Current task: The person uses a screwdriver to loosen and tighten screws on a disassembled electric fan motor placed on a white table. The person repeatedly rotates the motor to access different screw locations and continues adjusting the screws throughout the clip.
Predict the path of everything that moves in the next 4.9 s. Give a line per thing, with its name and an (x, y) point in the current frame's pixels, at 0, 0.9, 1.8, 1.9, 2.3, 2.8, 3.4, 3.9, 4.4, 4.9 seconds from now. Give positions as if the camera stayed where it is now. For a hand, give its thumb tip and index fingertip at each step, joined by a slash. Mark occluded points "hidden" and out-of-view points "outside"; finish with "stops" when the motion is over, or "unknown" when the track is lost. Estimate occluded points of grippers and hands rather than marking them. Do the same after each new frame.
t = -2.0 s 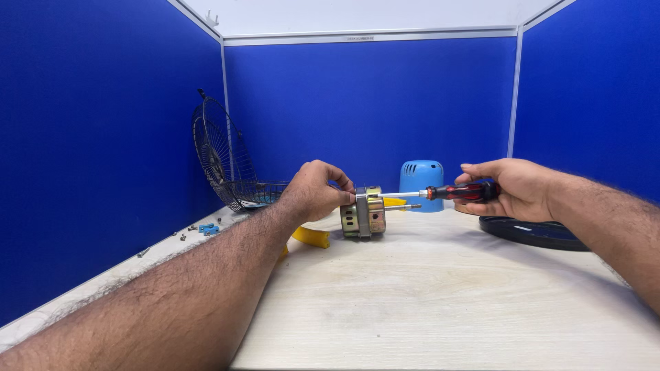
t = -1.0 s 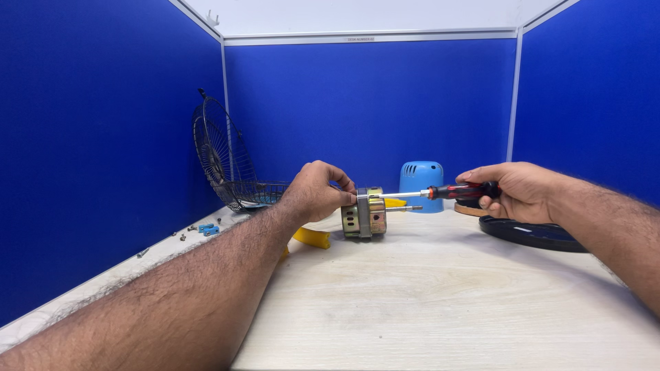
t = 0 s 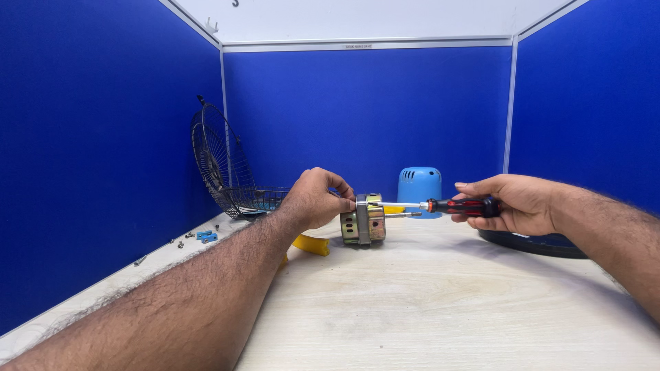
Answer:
right hand: (464, 185)/(459, 206) (471, 177)/(457, 202) (464, 195)/(454, 199) (466, 183)/(461, 203) (461, 194)/(450, 192) (466, 183)/(458, 193) (467, 184)/(459, 190) (470, 186)/(463, 187) (466, 185)/(460, 206) (459, 196)/(452, 193)

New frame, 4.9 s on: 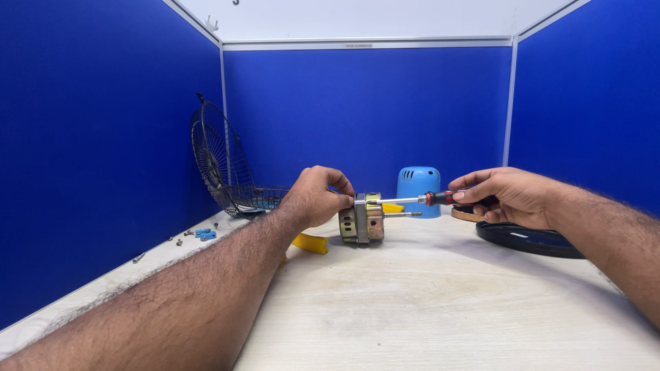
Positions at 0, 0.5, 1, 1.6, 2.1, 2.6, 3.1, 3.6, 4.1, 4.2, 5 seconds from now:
right hand: (459, 195)/(452, 192) (457, 195)/(451, 193) (455, 193)/(452, 192) (455, 193)/(451, 193) (457, 190)/(451, 193) (464, 180)/(449, 187) (467, 183)/(463, 213) (464, 177)/(457, 209) (467, 174)/(460, 207) (465, 183)/(461, 211) (455, 188)/(451, 197)

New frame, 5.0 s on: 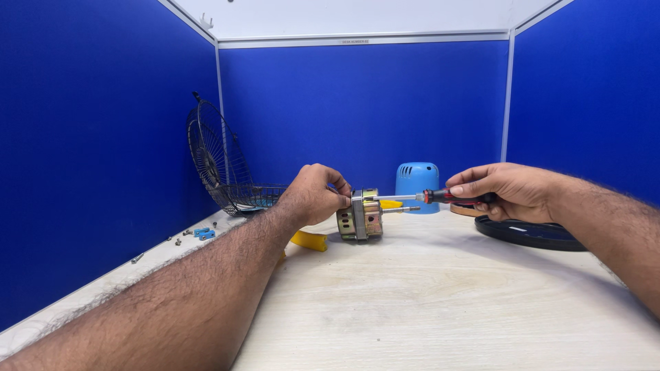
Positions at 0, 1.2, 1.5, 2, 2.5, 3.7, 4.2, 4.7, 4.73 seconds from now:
right hand: (452, 182)/(448, 192) (458, 178)/(456, 195) (457, 183)/(452, 196) (456, 177)/(449, 185) (469, 183)/(454, 198) (461, 176)/(454, 207) (460, 168)/(456, 197) (448, 176)/(451, 193) (452, 173)/(453, 196)

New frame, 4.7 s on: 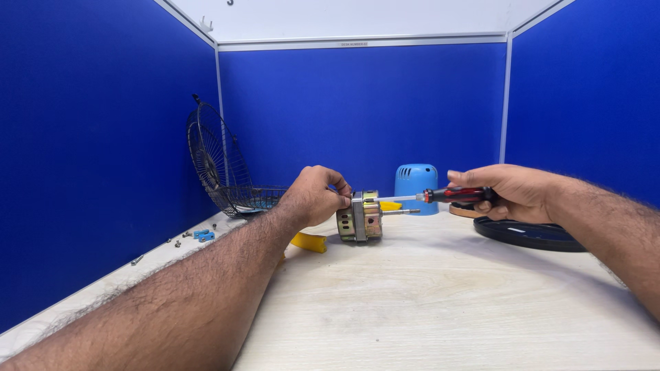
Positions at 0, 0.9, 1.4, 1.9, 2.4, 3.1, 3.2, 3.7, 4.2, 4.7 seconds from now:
right hand: (453, 174)/(454, 196) (452, 184)/(458, 209) (455, 189)/(457, 207) (458, 172)/(448, 201) (460, 154)/(446, 188) (454, 179)/(450, 193) (455, 192)/(448, 190) (452, 183)/(458, 211) (458, 172)/(453, 205) (450, 181)/(455, 210)

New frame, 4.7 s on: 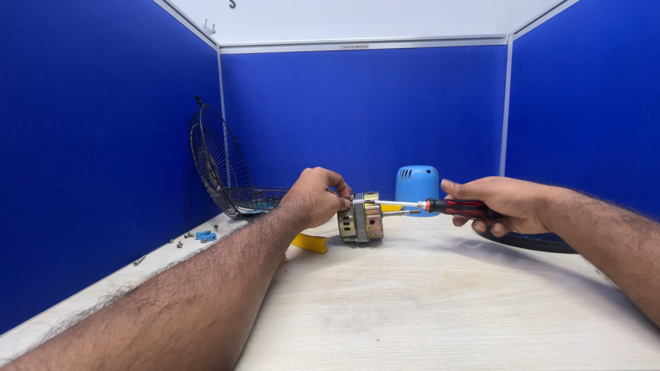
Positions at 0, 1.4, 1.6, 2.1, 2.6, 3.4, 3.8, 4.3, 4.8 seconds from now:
right hand: (451, 183)/(456, 212) (452, 183)/(458, 216) (446, 196)/(449, 202) (447, 186)/(457, 216) (450, 184)/(454, 213) (443, 191)/(457, 220) (446, 199)/(451, 216) (438, 216)/(450, 213) (438, 197)/(448, 214)

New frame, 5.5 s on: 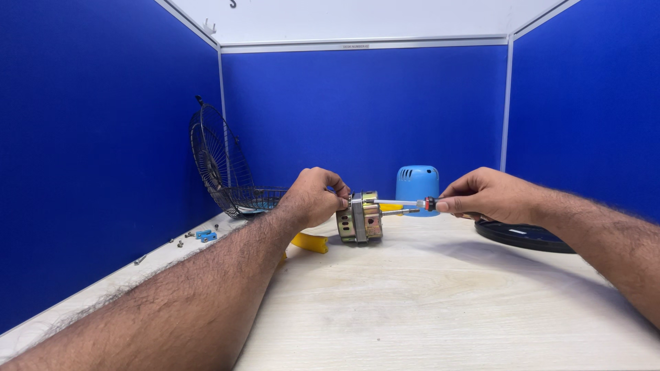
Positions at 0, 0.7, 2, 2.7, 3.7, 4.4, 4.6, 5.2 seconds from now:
right hand: (434, 204)/(440, 214) (436, 200)/(439, 207) (435, 218)/(445, 213) (435, 216)/(442, 208) (433, 201)/(434, 205) (433, 203)/(438, 209) (437, 207)/(442, 208) (434, 198)/(441, 213)

